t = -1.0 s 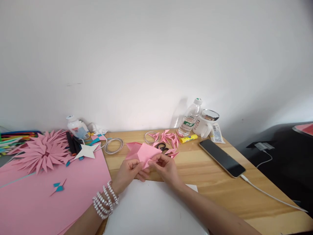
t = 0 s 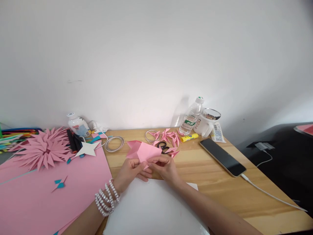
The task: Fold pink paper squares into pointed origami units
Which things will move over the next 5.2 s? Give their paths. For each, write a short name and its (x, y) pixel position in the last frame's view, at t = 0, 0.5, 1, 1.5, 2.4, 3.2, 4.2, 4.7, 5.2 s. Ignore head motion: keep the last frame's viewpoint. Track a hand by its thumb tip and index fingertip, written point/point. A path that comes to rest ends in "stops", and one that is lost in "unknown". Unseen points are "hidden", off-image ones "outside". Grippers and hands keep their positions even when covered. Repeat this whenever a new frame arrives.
pink origami paper square: (148, 154) (148, 154) (148, 154) (147, 155) (146, 161) (142, 162) (146, 161) (150, 159) (148, 167)
left hand: (148, 162)/(150, 168) (148, 162)/(150, 168) (150, 167)/(152, 168) (149, 167)/(151, 167) (140, 155)/(137, 165) (140, 155)/(140, 162) (144, 159)/(143, 165) (149, 168)/(151, 160) (149, 166)/(151, 162)
right hand: (149, 162)/(149, 162) (149, 163)/(147, 162) (149, 163)/(148, 162) (152, 164)/(148, 161) (149, 165)/(146, 158) (144, 178)/(141, 162) (147, 166)/(147, 168) (148, 166)/(153, 166) (146, 171)/(144, 165)

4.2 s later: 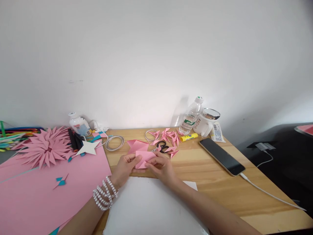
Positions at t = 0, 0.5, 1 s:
pink origami paper square: (145, 159) (149, 158) (148, 165)
left hand: (143, 157)/(143, 164) (148, 166)/(150, 158) (149, 165)/(151, 161)

